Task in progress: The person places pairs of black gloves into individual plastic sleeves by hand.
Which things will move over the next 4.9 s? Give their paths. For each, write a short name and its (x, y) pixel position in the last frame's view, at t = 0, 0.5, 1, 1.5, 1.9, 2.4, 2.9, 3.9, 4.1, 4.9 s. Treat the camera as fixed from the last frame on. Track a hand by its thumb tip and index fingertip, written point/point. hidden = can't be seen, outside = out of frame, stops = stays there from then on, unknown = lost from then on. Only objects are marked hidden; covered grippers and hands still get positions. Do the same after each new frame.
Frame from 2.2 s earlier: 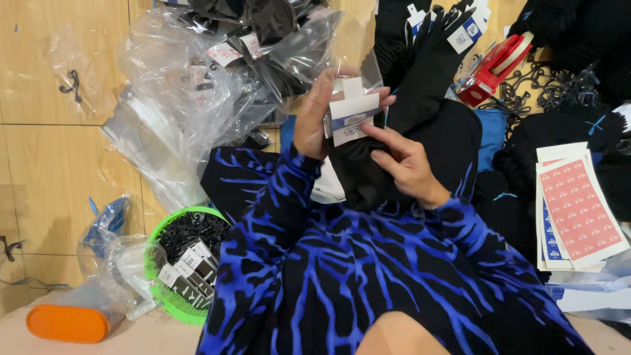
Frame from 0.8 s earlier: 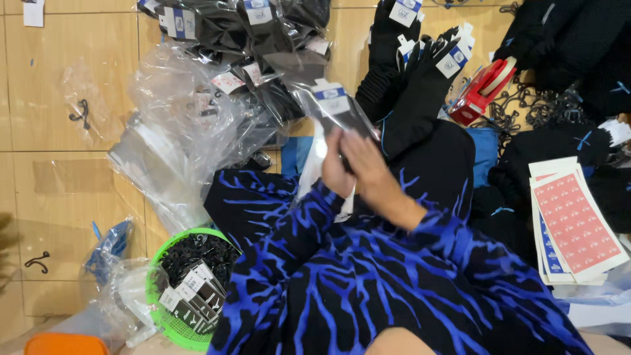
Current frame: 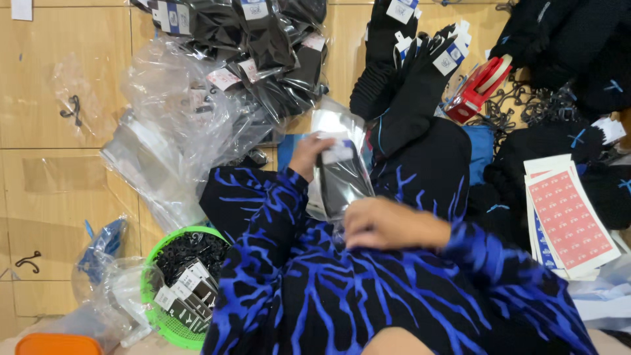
black glove pair with blue-white label: (343, 179) (343, 200) (367, 185) (390, 162) (389, 199) (382, 189) (390, 176) (304, 47) stops
clear plastic sleeve: (343, 187) (340, 208) (361, 197) (392, 165) (388, 187) (382, 181) (391, 165) (304, 47) stops
left hand: (335, 139)/(331, 135) (357, 149)/(360, 151) (371, 176)/(363, 150) (341, 142)/(355, 138) (361, 153)/(378, 155) (350, 156)/(365, 152) (385, 149)/(392, 134) (298, 136)/(304, 128) (299, 138)/(305, 133) (304, 141)/(308, 136)
right hand: (345, 228)/(349, 223) (364, 168)/(364, 148) (395, 135)/(398, 138) (398, 168)/(399, 149) (405, 144)/(402, 141) (470, 102)/(470, 104) (428, 131)/(429, 119) (489, 251)/(503, 252) (485, 245)/(490, 248) (478, 246)/(494, 245)

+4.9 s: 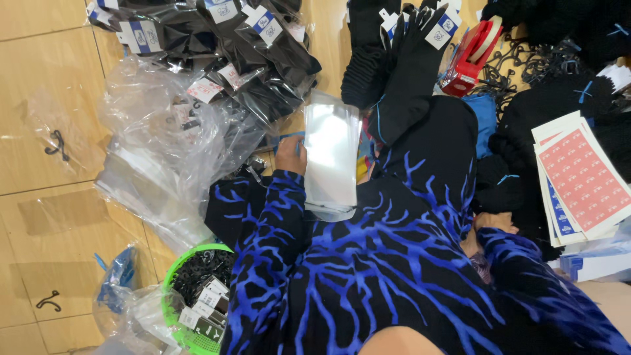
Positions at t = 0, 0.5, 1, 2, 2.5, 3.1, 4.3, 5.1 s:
black glove pair with blue-white label: (412, 75) (412, 75) (412, 75) (412, 75) (444, 121) (443, 117) (359, 164) (367, 150)
clear plastic sleeve: (331, 156) (331, 156) (331, 156) (331, 156) (331, 156) (333, 160) (328, 71) (359, 89)
left hand: (299, 144)/(304, 137) (299, 144)/(303, 138) (300, 143)/(302, 138) (307, 144)/(295, 148) (296, 143)/(289, 144) (318, 135)/(325, 133) (320, 103)/(323, 74) (324, 123)/(348, 89)
right hand: (490, 217)/(507, 214) (487, 218)/(494, 216) (481, 221)/(482, 225) (388, 133)/(387, 121) (444, 126)/(450, 115) (449, 124)/(468, 117) (377, 175)/(364, 161) (371, 153)/(376, 153)

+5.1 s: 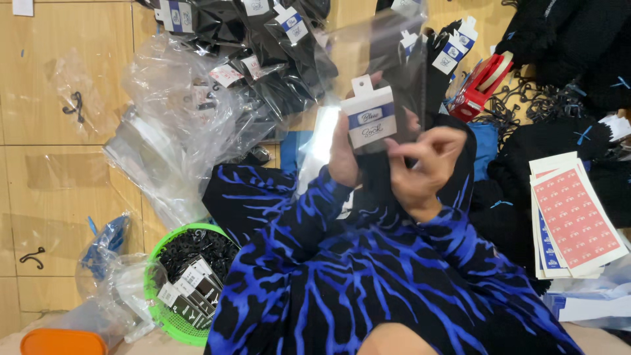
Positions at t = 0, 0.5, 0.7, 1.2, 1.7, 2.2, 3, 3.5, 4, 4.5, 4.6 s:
black glove pair with blue-white label: (376, 148) (358, 102) (359, 111) (368, 138) (349, 193) (361, 202) (369, 150) (394, 196) (375, 186) (384, 179) (382, 177)
clear plastic sleeve: (380, 84) (352, 76) (354, 99) (384, 146) (349, 198) (358, 209) (367, 169) (394, 187) (373, 176) (384, 169) (382, 167)
left hand: (342, 109)/(369, 82) (348, 121)/(336, 95) (346, 138)/(362, 129) (326, 117)/(364, 118) (349, 136)/(352, 141) (369, 160)/(367, 173) (357, 163)/(363, 177) (373, 150)/(391, 145) (339, 153)/(350, 153) (371, 153)/(369, 146) (371, 153)/(371, 146)
right hand: (381, 145)/(386, 144) (366, 154)/(362, 125) (370, 161)/(357, 127) (389, 192)/(391, 191) (357, 185)/(354, 161) (371, 160)/(370, 159) (391, 187)/(378, 164) (413, 152)/(411, 148) (476, 99)/(479, 100) (486, 118)/(490, 123) (481, 111)/(483, 118)

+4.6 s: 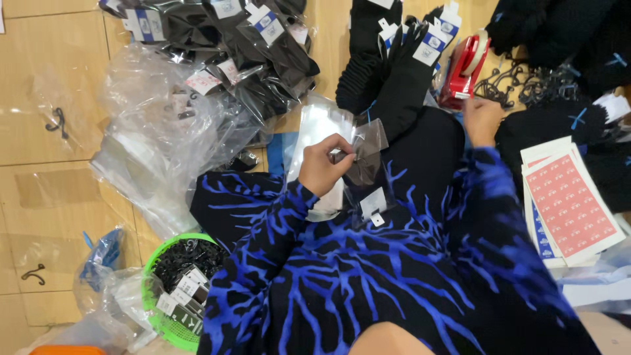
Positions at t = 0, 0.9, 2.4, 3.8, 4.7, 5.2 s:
black glove pair with blue-white label: (366, 180) (289, 58) stops
clear plastic sleeve: (366, 171) (289, 58) stops
black glove pair with blue-white label: (406, 89) (406, 89) (344, 175) (331, 125) (340, 206) (343, 211)
clear plastic sleeve: (320, 133) (320, 133) (313, 113) (334, 130) (332, 220) (333, 226)
left hand: (352, 158)/(351, 150) (302, 162)/(285, 149) (306, 116)/(317, 112) (295, 118)/(321, 120) (342, 168)/(344, 170) (342, 169)/(341, 163)
right hand: (471, 100)/(473, 107) (378, 145)/(378, 130) (353, 177)/(345, 155) (333, 191)/(326, 195) (345, 176)/(352, 185) (357, 165)/(363, 167)

